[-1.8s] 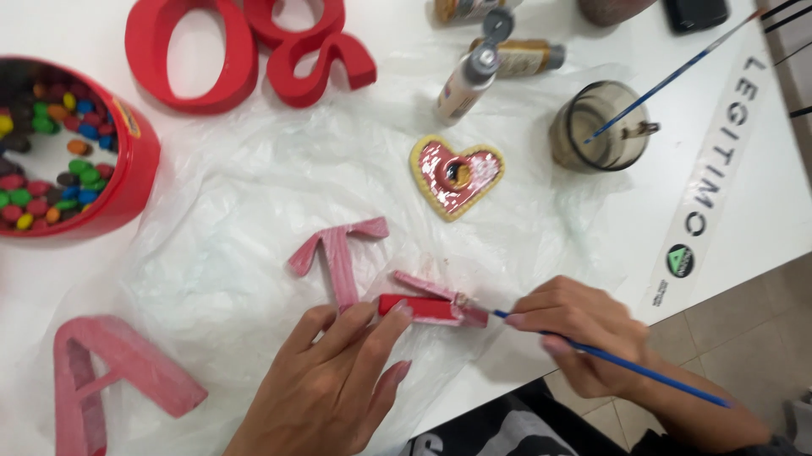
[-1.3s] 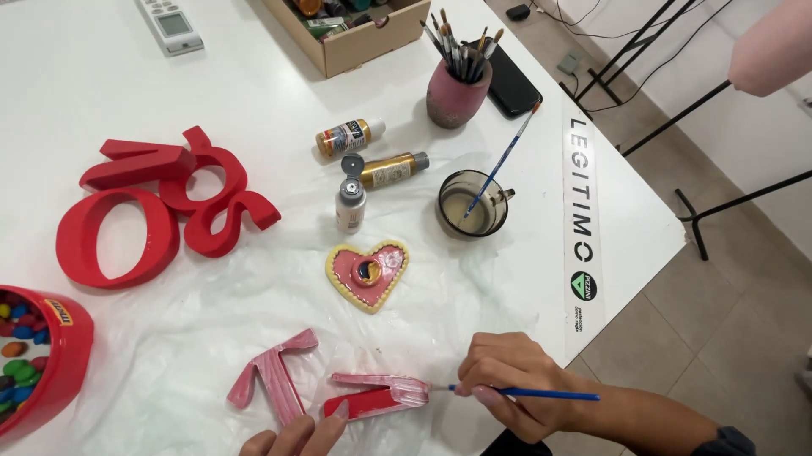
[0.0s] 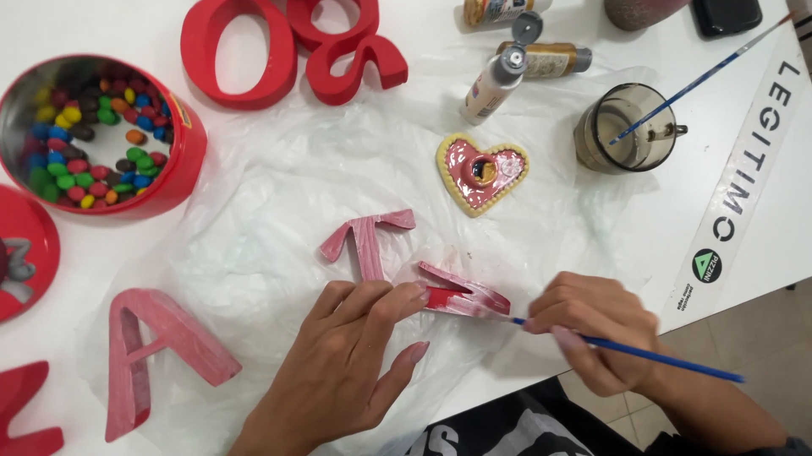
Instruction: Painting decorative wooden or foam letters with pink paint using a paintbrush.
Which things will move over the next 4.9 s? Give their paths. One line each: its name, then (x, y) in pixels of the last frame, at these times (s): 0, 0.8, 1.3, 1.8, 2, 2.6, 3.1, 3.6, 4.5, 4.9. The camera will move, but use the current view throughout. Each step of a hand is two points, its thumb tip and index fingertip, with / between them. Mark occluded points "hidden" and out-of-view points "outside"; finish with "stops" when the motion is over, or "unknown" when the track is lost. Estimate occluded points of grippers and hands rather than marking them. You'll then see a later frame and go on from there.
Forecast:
blue flat-tipped paintbrush: (612, 345) (555, 287) (419, 271) (418, 267) (535, 243) (569, 316) (641, 331) (541, 333) (552, 348) (575, 332)
red letter V partly painted pink: (462, 296) (457, 297) (434, 304) (435, 302) (449, 298) (451, 297) (451, 297) (437, 296) stops
left hand: (420, 343)/(420, 299) (415, 343)/(417, 295) (418, 348)/(413, 299) (419, 354)/(413, 312) (420, 357)/(414, 311) (422, 357)/(416, 315) (421, 354)/(416, 315) (365, 338)/(362, 305) (478, 441)/(473, 421) (478, 440)/(473, 423)
right hand: (554, 326)/(526, 327) (497, 292)/(493, 283) (408, 287)/(440, 275) (415, 289)/(441, 274) (481, 272)/(479, 267) (515, 315)/(497, 293) (571, 318)/(551, 311) (490, 331)/(463, 311) (497, 334)/(475, 325) (518, 318)/(497, 316)

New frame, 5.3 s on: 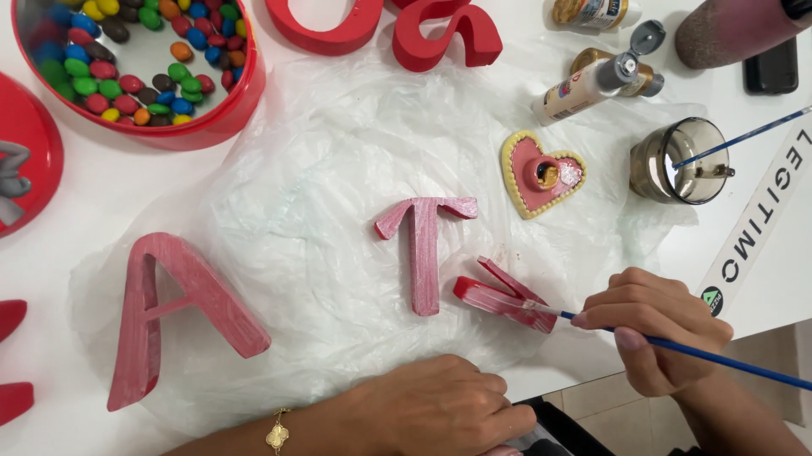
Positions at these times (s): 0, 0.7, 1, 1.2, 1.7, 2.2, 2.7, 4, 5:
blue flat-tipped paintbrush: (672, 346) (606, 336) (607, 351) (601, 358) (635, 366) (686, 388) (615, 349) (718, 380) (721, 395)
left hand: (517, 452)/(502, 422) (501, 433)/(500, 422) (513, 444)/(501, 421) (513, 447)/(503, 422) outside/(505, 421) stops
right hand: (617, 326)/(577, 315) (566, 327)/(528, 305) (559, 335)/(524, 314) (554, 343)/(517, 318) (573, 349)/(531, 324) (641, 362)/(601, 349) (572, 337)/(530, 310) (667, 351)/(619, 341) (666, 365)/(614, 348)

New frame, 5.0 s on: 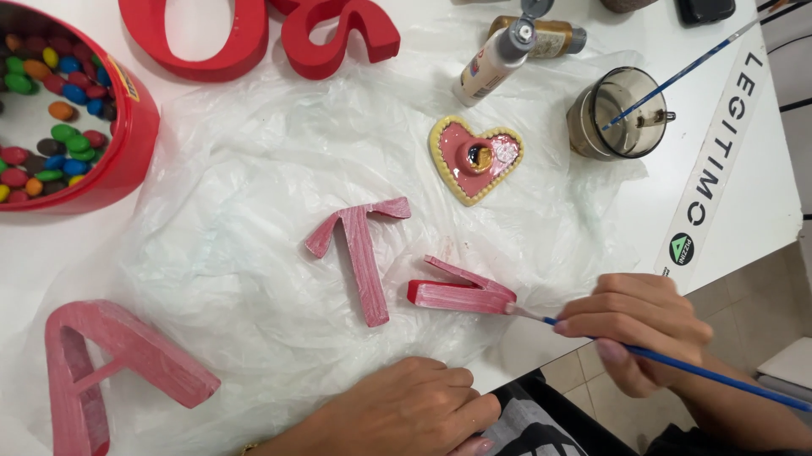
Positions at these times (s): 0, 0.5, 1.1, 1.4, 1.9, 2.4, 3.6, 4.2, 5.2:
blue flat-tipped paintbrush: (662, 358) (643, 346) (656, 341) (602, 312) (650, 332) (684, 348) (689, 325) (691, 329) (660, 305)
red letter V partly painted pink: (464, 291) (464, 291) (464, 291) (464, 291) (464, 291) (464, 291) (470, 293) (490, 305) (509, 310)
left hand: (490, 446)/(467, 418) (491, 445)/(466, 419) (489, 447)/(467, 419) (489, 447)/(470, 418) (487, 448)/(465, 418) (468, 324)/(468, 321) (461, 266)/(455, 259) (500, 294)/(493, 307) (540, 362)/(504, 330)
right hand: (604, 338)/(561, 326) (595, 331)/(550, 309) (608, 320)/(571, 314) (553, 302)/(516, 274) (592, 308)/(554, 302) (684, 341)/(638, 321) (687, 314)/(636, 304) (689, 317)/(640, 307) (650, 310)/(629, 280)

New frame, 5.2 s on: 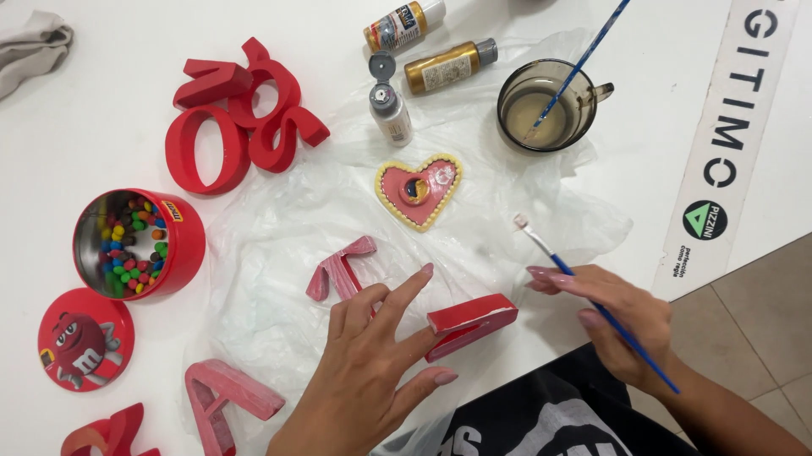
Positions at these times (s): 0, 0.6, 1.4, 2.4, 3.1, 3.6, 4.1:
blue flat-tipped paintbrush: (596, 305) (593, 303) (532, 289) (493, 295) (456, 341) (499, 331) (556, 330)
red letter V partly painted pink: (469, 324) (469, 324) (416, 323) (415, 311) (380, 338) (374, 323) (252, 364)
left hand: (455, 375)/(435, 346) (443, 379)/(433, 349) (367, 425)/(401, 341) (383, 366)/(373, 340) (387, 360)/(372, 342) (347, 353)/(343, 325) outside/(120, 425)
right hand: (586, 312)/(560, 283) (579, 311)/(558, 281) (520, 322)/(502, 245) (456, 331)/(458, 259) (426, 373)/(420, 315) (456, 360)/(460, 293) (513, 347)/(504, 279)

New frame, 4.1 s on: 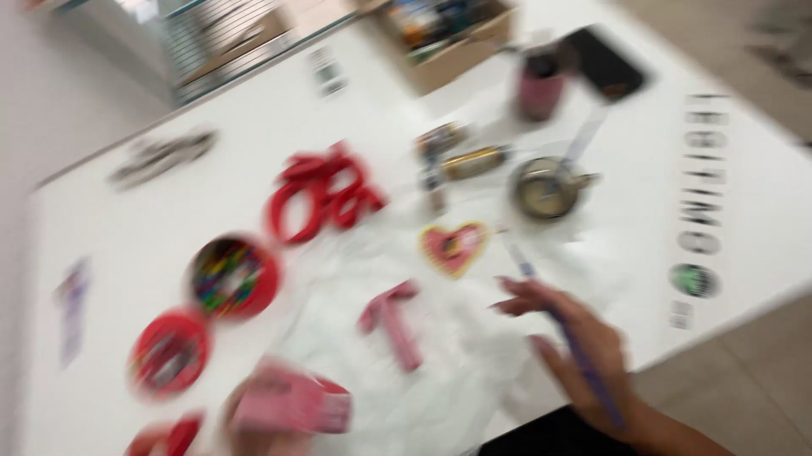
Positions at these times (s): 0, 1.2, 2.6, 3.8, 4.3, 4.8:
blue flat-tipped paintbrush: (562, 324) (497, 296) (627, 376) (532, 391) (531, 388) (537, 393)
red letter V partly painted pink: (292, 403) (332, 358) (434, 346) (446, 315) stops
left hand: outside/(173, 442) (283, 406)/(286, 376) (430, 355)/(423, 350) (417, 335)/(435, 303) stops
right hand: (530, 339)/(522, 286) (466, 318)/(447, 322) (581, 366)/(576, 360) (527, 381)/(501, 368) (531, 390)/(502, 368) (530, 388)/(503, 372)

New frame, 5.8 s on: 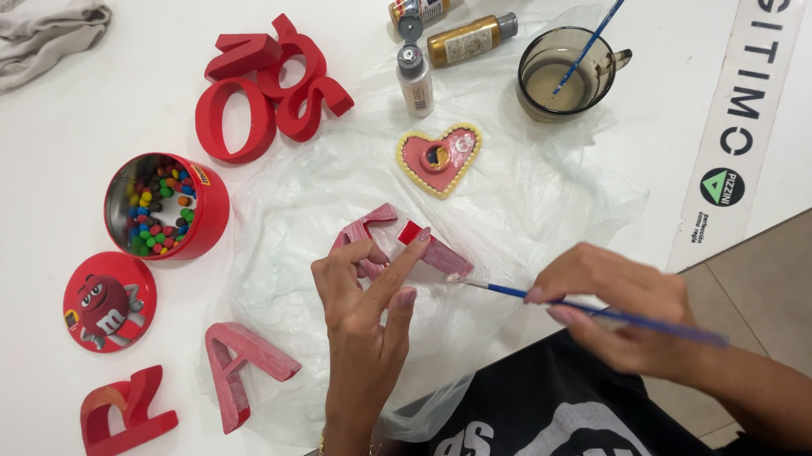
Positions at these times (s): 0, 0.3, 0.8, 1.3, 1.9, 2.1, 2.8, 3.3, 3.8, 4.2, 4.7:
blue flat-tipped paintbrush: (590, 310) (553, 278) (526, 292) (549, 294) (604, 282) (650, 287) (658, 266) (483, 227) (453, 255) (475, 250) (524, 224)
red letter V partly painted pink: (439, 253) (432, 250) (429, 252) (429, 251) (435, 254) (442, 261) (456, 285) (446, 307) (427, 306) (423, 286) (441, 262)
left hand: (406, 282)/(422, 236) (408, 278)/(415, 230) (412, 283)/(417, 230) (412, 283)/(417, 230) (412, 277)/(422, 232) (419, 273)/(431, 245) (440, 317)/(430, 304) (421, 356)/(422, 347) (400, 349)/(414, 334) (412, 315)/(401, 298) (402, 297)/(392, 275)
right hand: (553, 309)/(532, 299) (518, 290)/(506, 279) (495, 294)/(494, 291) (507, 291)/(499, 283) (561, 276)/(528, 263) (645, 288)/(604, 267) (638, 263)/(600, 248) (483, 276)/(463, 251) (443, 301)/(441, 287) (445, 294)/(453, 266) (514, 232)/(488, 229)

